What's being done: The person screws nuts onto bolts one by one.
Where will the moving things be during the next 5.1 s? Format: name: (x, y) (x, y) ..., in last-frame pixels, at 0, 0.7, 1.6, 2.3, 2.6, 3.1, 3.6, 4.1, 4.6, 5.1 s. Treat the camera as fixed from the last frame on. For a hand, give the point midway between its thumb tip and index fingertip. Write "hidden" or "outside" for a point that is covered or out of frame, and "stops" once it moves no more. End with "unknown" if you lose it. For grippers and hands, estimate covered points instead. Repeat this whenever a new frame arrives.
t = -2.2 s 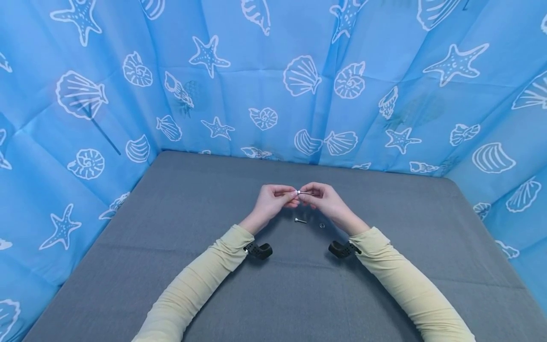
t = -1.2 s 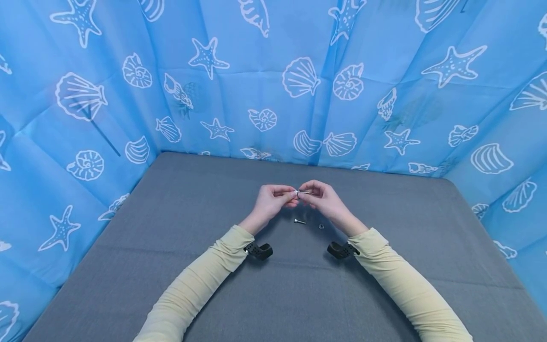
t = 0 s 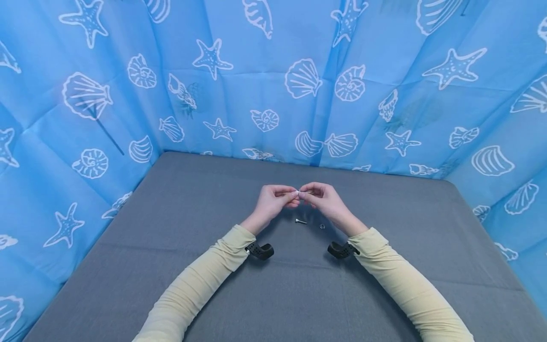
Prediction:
silver bolt: (299, 193) (300, 189) (303, 192) (300, 203) stops
silver hex nut: (298, 193) (300, 190) (302, 192) (298, 203) stops
left hand: (303, 193) (303, 188) (305, 191) (301, 202) (300, 203) (301, 202) (302, 211) (304, 219) stops
right hand: (305, 194) (305, 191) (310, 192) (311, 204) (310, 205) (312, 204) (328, 211) (328, 223) stops

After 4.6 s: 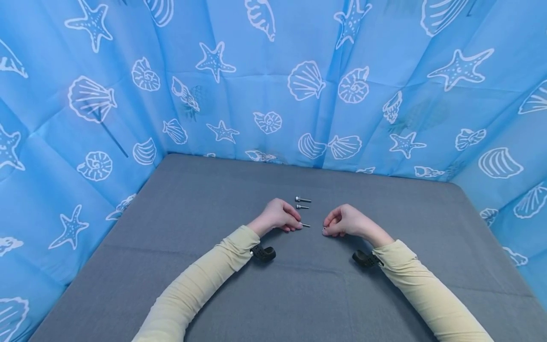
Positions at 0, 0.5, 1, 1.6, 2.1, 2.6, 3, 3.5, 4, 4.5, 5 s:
silver bolt: (305, 225) (304, 224) (302, 209) (306, 204) stops
silver hex nut: (325, 230) (325, 228) (318, 209) (312, 204) stops
left hand: (307, 224) (306, 224) (305, 211) (309, 205) (307, 203) stops
right hand: (330, 229) (332, 227) (323, 211) (318, 204) (316, 202) stops

